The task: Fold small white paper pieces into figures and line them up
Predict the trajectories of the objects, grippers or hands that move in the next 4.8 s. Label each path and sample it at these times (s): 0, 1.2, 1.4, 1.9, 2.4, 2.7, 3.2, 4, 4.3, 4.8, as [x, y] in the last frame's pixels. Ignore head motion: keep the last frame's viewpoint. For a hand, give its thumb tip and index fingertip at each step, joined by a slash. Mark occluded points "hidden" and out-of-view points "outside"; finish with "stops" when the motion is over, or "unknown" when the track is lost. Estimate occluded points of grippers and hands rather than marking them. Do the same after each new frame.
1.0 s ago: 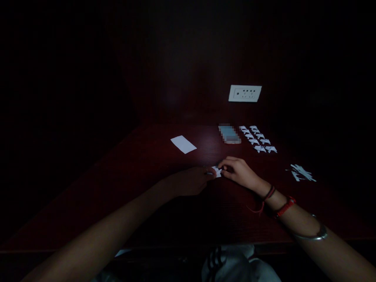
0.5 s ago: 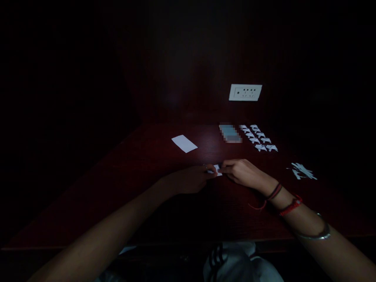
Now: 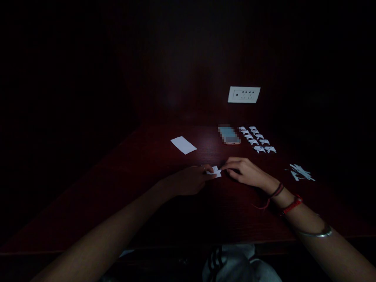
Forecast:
right hand: [230, 171]/[220, 171] [223, 173]/[219, 175] [223, 172]/[219, 175] [223, 173]/[219, 175] [223, 177]/[218, 180] [224, 175]/[218, 175] [223, 177]/[218, 177] [222, 177]/[219, 178] [224, 178]/[220, 179] [226, 177]/[216, 177]

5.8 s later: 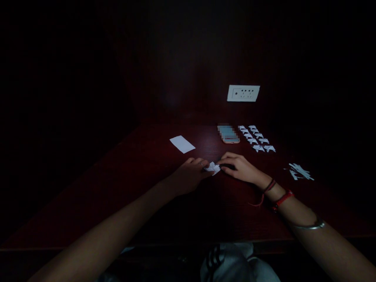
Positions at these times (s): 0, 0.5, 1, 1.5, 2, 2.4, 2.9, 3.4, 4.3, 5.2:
small folded white paper figure: [213, 168] [214, 171] stops
left hand: [205, 177]/[216, 173] [198, 173]/[212, 169] [210, 180]/[219, 176] [203, 175]/[217, 172] [204, 174]/[217, 173] [204, 175]/[218, 170] [203, 176]/[218, 173] stops
right hand: [224, 168]/[216, 165] [220, 164]/[215, 161] [219, 168]/[217, 166] [219, 172]/[217, 170] [221, 171]/[218, 173] [222, 171]/[218, 175] [223, 171]/[220, 175] [225, 172]/[219, 174] [229, 170]/[218, 171] [229, 170]/[220, 171]

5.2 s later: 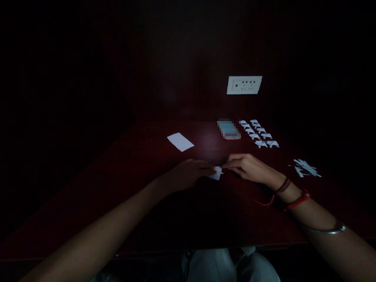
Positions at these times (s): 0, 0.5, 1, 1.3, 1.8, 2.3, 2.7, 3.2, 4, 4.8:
left hand: [199, 175]/[217, 172] [204, 174]/[220, 174] [202, 172]/[219, 171] [203, 175]/[218, 171] [205, 180]/[219, 175] [208, 179]/[220, 173] [205, 179]/[220, 173] [205, 178]/[220, 174] [201, 177]/[218, 174] [211, 175]/[218, 158]
right hand: [231, 168]/[221, 169] [224, 170]/[218, 171] [224, 170]/[218, 171] [223, 169]/[221, 172] [224, 170]/[222, 172] [223, 168]/[223, 171] [223, 169]/[222, 171] [228, 169]/[220, 171] [235, 166]/[224, 169] [223, 174]/[216, 166]

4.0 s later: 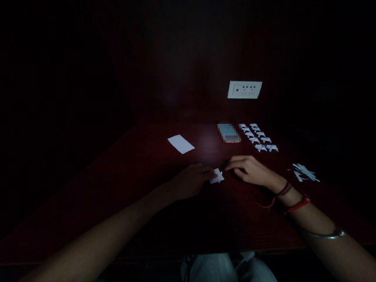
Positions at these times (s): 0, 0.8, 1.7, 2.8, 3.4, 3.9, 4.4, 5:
left hand: [202, 180]/[219, 177] [212, 178]/[218, 161] [208, 171]/[215, 174] [203, 181]/[220, 179] [202, 182]/[219, 178] [201, 182]/[220, 178] stops
right hand: [235, 169]/[225, 172] [223, 177]/[216, 169] [224, 178]/[216, 179] [223, 181]/[221, 180] [223, 174]/[220, 177] stops

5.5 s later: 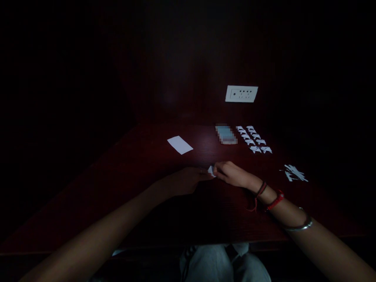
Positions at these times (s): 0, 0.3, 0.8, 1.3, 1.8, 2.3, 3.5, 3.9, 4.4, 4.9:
left hand: [197, 181]/[218, 178] [198, 181]/[216, 178] [194, 177]/[213, 177] [194, 177]/[213, 178] [192, 176]/[212, 179] [191, 174]/[212, 175] [198, 182]/[214, 179] [197, 182]/[215, 178] [198, 183]/[214, 177] [192, 178]/[212, 178]
right hand: [216, 173]/[216, 176] [216, 173]/[215, 174] [221, 177]/[211, 179] [223, 178]/[211, 180] [226, 179]/[215, 181] [220, 177]/[215, 175] [214, 171]/[213, 174] [214, 170]/[212, 171] [213, 169]/[211, 166] [219, 177]/[214, 178]

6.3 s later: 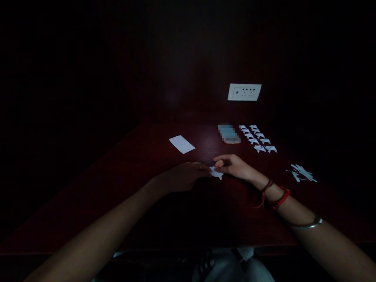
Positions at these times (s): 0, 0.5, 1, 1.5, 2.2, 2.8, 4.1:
left hand: [196, 178]/[215, 177] [198, 180]/[216, 177] [199, 180]/[216, 178] [200, 180]/[216, 177] [200, 181]/[216, 176] [198, 181]/[217, 176] [203, 174]/[214, 171]
right hand: [216, 170]/[212, 162] [218, 169]/[214, 159] [217, 170]/[213, 158] [218, 169]/[215, 168] [219, 172]/[214, 175] [222, 171]/[215, 173] [220, 179]/[213, 165]

